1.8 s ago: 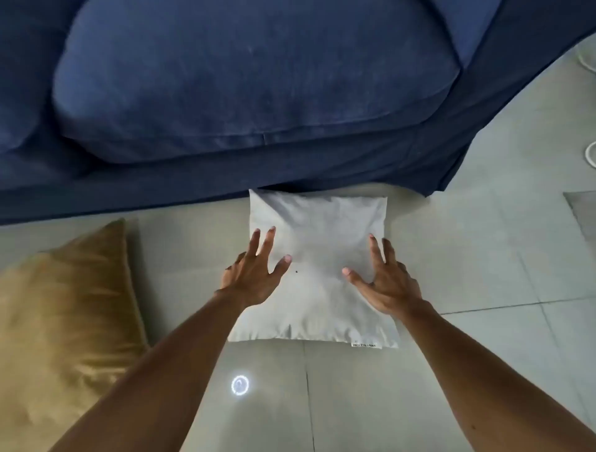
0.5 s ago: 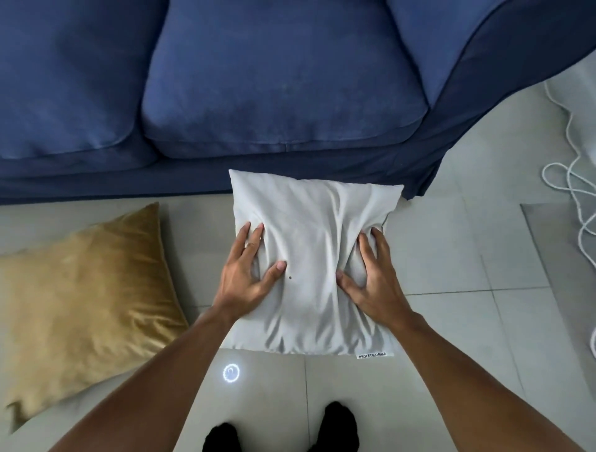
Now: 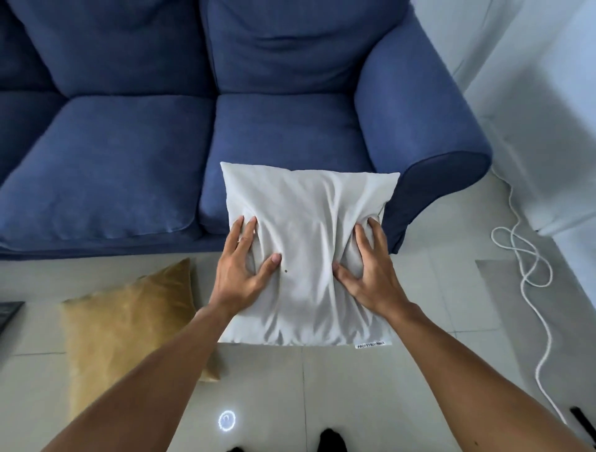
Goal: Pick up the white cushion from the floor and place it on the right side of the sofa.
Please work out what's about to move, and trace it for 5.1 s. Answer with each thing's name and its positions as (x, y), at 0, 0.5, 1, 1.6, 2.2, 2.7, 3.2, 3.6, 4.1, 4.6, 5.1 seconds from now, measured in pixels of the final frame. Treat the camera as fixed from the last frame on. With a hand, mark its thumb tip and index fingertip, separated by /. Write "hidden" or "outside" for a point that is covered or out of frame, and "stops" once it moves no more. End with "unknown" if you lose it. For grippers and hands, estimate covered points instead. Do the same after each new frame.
white cushion: (307, 254) (316, 141) (314, 35) outside (300, 39) (298, 51) (301, 64) stops
left hand: (277, 254)/(253, 215) (283, 129)/(245, 82) outside outside (283, 31)/outside (277, 46)/(257, 20) (281, 56)/(262, 27) (279, 56)/(261, 29) (267, 40)/(254, 22) (235, 23)/(226, 10) (141, 56)/(134, 41)
right hand: (332, 263)/(359, 224) (353, 141)/(385, 93) (352, 18)/outside outside (314, 42)/(334, 5) (315, 58)/(330, 21) (315, 65)/(330, 30) (316, 68)/(334, 38) (316, 45)/(330, 20) (290, 12)/outside (213, 38)/(231, 9)

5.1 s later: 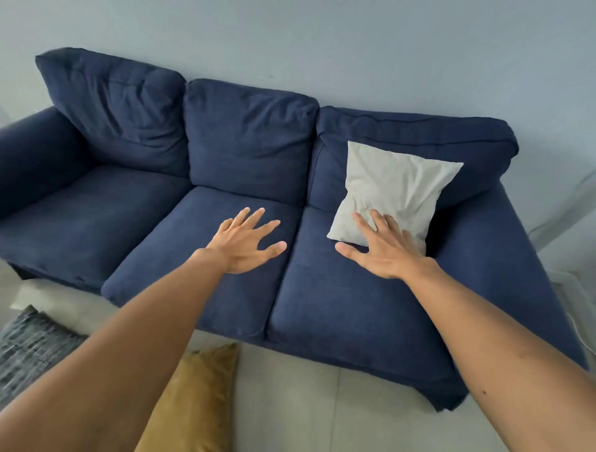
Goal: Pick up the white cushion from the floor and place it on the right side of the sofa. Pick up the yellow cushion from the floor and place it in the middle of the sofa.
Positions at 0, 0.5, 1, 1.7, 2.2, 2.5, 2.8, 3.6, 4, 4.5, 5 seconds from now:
yellow velvet cushion: (191, 405) (191, 405) (191, 405) (191, 405) (196, 422) (184, 424) (149, 427) (73, 352) (85, 278) (149, 193) (204, 152)
left hand: (283, 245)/(276, 220) (168, 307)/(169, 276) (96, 364)/(101, 330) (131, 421)/(127, 396) (136, 422)/(127, 399) (123, 426)/(116, 404) (72, 440)/(65, 415) outside outside (46, 169)/(39, 137) (141, 129)/(131, 104)
right hand: (339, 245)/(354, 212) (222, 307)/(247, 267) (138, 365)/(173, 327) (173, 417)/(199, 384) (182, 416)/(206, 384) (164, 425)/(190, 387) (122, 439)/(152, 390) (0, 372)/(54, 309) (15, 283)/(58, 227) (117, 186)/(151, 142) (188, 148)/(218, 117)

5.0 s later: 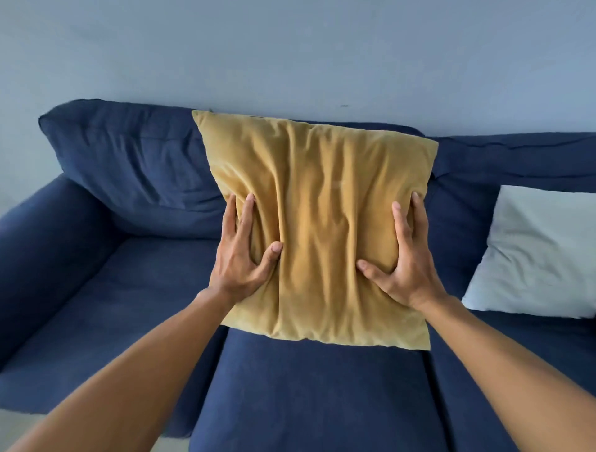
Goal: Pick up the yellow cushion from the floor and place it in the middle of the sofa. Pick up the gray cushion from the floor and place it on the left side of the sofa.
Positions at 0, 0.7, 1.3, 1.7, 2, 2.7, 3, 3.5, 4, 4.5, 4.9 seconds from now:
yellow velvet cushion: (321, 231) (326, 214) stops
left hand: (278, 236)/(245, 193) (302, 233)/(281, 203) (292, 237)/(276, 208) (286, 236)/(275, 210) (283, 240)/(277, 213) (213, 268)/(208, 228) (112, 331)/(113, 275) outside outside outside outside
right hand: (359, 256)/(396, 197) (346, 244)/(372, 205) (348, 248)/(373, 211) (350, 248)/(374, 216) (346, 243)/(368, 212) (288, 270)/(320, 218) (182, 324)/(226, 248) outside/(33, 332) outside outside outside

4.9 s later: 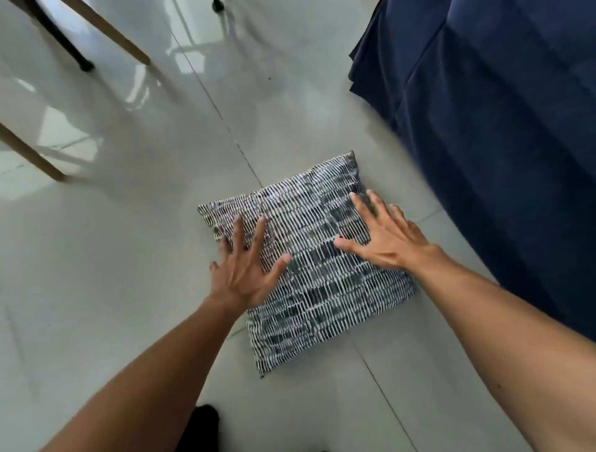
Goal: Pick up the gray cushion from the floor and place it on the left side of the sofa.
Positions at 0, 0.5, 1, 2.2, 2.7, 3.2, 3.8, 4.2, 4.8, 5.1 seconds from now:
gray patterned cushion: (305, 261) (305, 262) (286, 249) hidden hidden hidden hidden outside outside outside
left hand: (289, 256)/(262, 216) (282, 255)/(254, 221) (256, 241)/(219, 195) unknown
right hand: (336, 242)/(355, 192) (334, 243)/(349, 199) (318, 240)/(335, 178) unknown

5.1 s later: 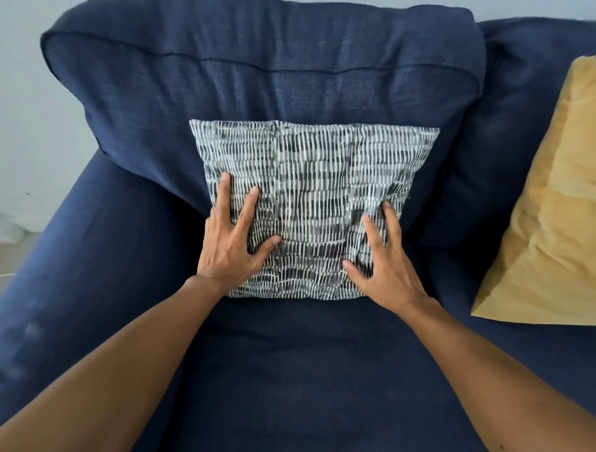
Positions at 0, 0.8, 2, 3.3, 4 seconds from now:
left hand: (276, 232)/(249, 184) (270, 237)/(245, 182) (278, 213)/(269, 172) (292, 251)/(281, 211) (284, 211)/(276, 169)
right hand: (345, 264)/(363, 212) (345, 262)/(374, 202) (332, 229)/(348, 177) (315, 269)/(340, 212) (318, 227)/(333, 164)

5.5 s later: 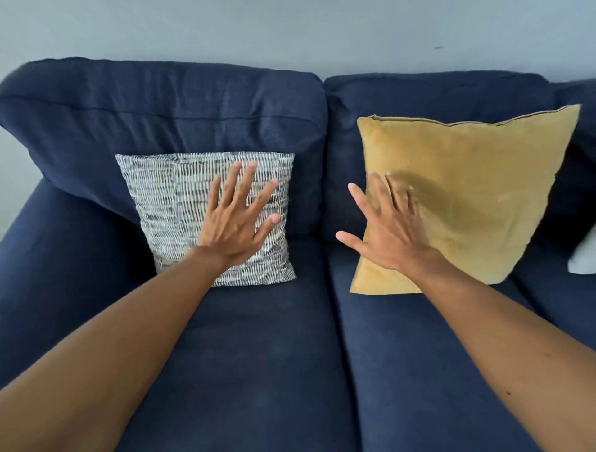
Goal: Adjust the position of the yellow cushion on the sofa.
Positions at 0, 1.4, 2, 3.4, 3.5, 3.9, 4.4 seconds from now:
yellow velvet cushion: (456, 200) (465, 190) (474, 197) (463, 192) (464, 193) (466, 203) (466, 203)
left hand: (274, 214)/(272, 179) (446, 184)/(442, 150) (458, 227)/(451, 192) (448, 165)/(433, 136) (443, 159)/(426, 131) (492, 162)/(464, 131) outside/(581, 139)
right hand: (340, 232)/(355, 186) (480, 202)/(498, 158) (489, 245)/(513, 194) (504, 182)/(517, 139) (512, 177)/(524, 137) (562, 183)/(561, 135) outside

